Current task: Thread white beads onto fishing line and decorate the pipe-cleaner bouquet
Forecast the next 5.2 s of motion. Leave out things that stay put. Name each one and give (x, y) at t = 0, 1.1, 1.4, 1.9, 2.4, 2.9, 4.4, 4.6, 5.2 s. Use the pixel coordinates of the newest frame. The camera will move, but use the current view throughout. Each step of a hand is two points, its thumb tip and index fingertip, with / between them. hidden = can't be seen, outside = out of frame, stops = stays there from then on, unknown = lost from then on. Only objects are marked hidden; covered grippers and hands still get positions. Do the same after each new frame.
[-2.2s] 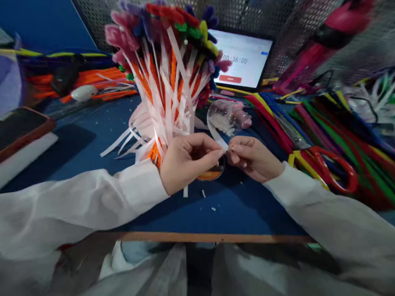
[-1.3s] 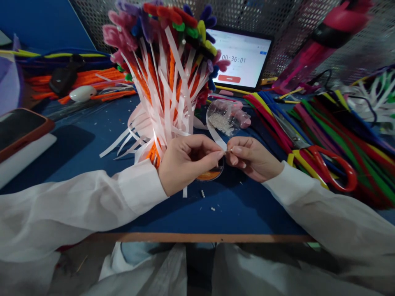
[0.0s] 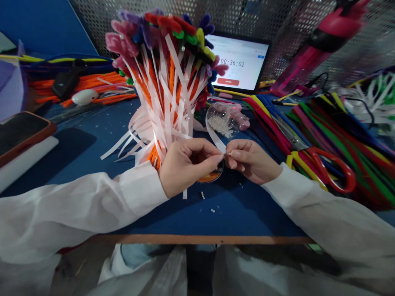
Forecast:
left hand: (231, 159)/(221, 161) (238, 163)/(227, 165) (237, 166)/(226, 165) (230, 166)/(225, 163) (224, 163)/(230, 159) (231, 161)/(227, 163) (225, 159)/(222, 161) stops
right hand: (228, 151)/(228, 157) (227, 153)/(225, 156) (227, 153)/(224, 156) (226, 154)/(225, 158) (229, 152)/(231, 156) (224, 153)/(227, 156) (234, 137)/(234, 134) stops

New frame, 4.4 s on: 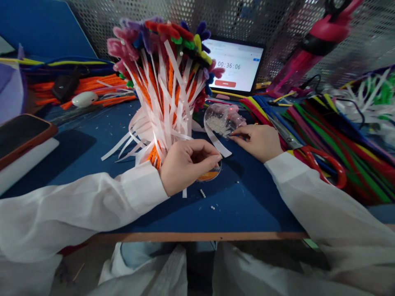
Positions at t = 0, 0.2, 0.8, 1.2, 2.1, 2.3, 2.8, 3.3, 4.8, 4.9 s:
small white bead: hidden hidden hidden (231, 139) (229, 151) (229, 151) (229, 151) (228, 152) (224, 154) (224, 154)
right hand: (232, 137)/(231, 135) (232, 137)/(231, 136) (232, 138)/(231, 136) (234, 141)/(233, 139) (226, 148)/(227, 155) (226, 148)/(228, 156) (226, 147)/(230, 156) (227, 148)/(228, 155) (224, 152)/(224, 156) (223, 152)/(224, 157)

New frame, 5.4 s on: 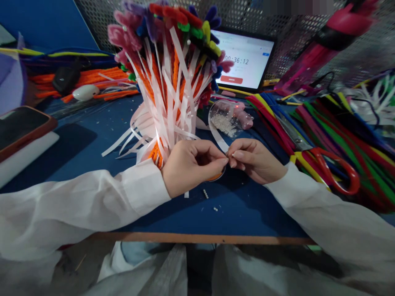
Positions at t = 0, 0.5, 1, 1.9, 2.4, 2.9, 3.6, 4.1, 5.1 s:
small white bead: hidden hidden hidden hidden hidden hidden hidden (227, 135) (233, 140)
left hand: (231, 162)/(223, 165) (233, 164)/(225, 166) (234, 164)/(227, 163) (241, 163)/(233, 161) (231, 160)/(227, 163) (232, 160)/(228, 163) (234, 162)/(229, 164) (233, 163)/(228, 164) (226, 154)/(223, 157)
right hand: (230, 153)/(229, 157) (232, 154)/(231, 156) (230, 156)/(229, 156) (231, 154)/(234, 155) (246, 141)/(247, 150) (249, 124)/(248, 123) (231, 138)/(230, 137) (231, 135)/(231, 136) (233, 142)/(230, 142)

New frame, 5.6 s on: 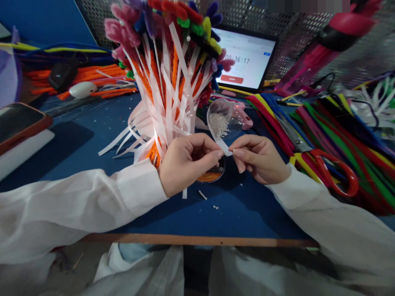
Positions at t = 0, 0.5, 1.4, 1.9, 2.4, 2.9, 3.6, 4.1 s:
small white bead: (230, 149) (231, 154) (229, 157) stops
left hand: (226, 153)/(221, 158) (231, 161)/(221, 160) (233, 166)/(219, 165) (233, 166)/(220, 166) (227, 164)/(219, 167) (232, 167)/(220, 166) (228, 163)/(221, 168) (230, 166)/(223, 169)
right hand: (230, 151)/(228, 150) (229, 156)/(228, 154) (227, 159)/(227, 155) (227, 160)/(228, 157) (226, 162)/(226, 158) (226, 159)/(227, 156) (227, 161)/(228, 158) (226, 163)/(227, 160)

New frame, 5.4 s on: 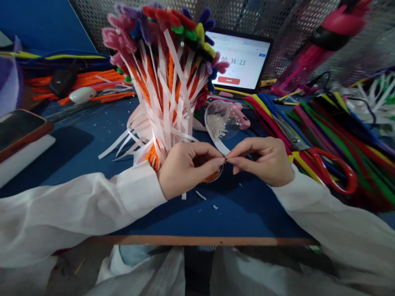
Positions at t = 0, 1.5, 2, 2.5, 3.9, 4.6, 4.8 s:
small white bead: hidden (232, 141) (232, 149) (231, 150) (230, 152) (228, 154) (227, 155)
right hand: (226, 162)/(227, 161) (230, 140)/(228, 143) (232, 145)/(230, 152) (230, 147)/(229, 153) (229, 148)/(228, 154) (228, 151)/(227, 155) (227, 153)/(225, 155)

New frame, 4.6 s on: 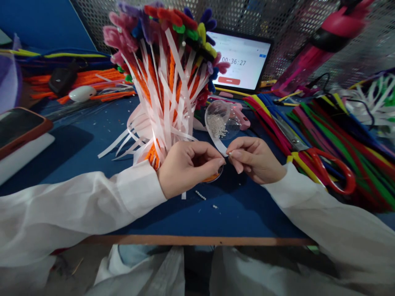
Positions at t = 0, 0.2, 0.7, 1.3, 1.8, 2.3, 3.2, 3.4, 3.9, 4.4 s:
small white bead: hidden hidden hidden hidden hidden hidden hidden hidden (226, 134) (234, 140)
left hand: (229, 166)/(223, 167) (232, 166)/(224, 169) (236, 164)/(226, 167) (233, 161)/(227, 163) (227, 159)/(224, 163) (224, 155)/(220, 161) (227, 158)/(222, 164) (226, 159)/(222, 162) (226, 158)/(221, 163) (224, 155)/(220, 161)
right hand: (228, 151)/(227, 155) (228, 153)/(225, 155) (226, 156)/(225, 157) (228, 154)/(227, 156) (226, 155)/(227, 157) (233, 135)/(233, 138) (226, 134)/(226, 130) (225, 133)/(225, 131) (229, 134)/(228, 132) (232, 137)/(233, 144)

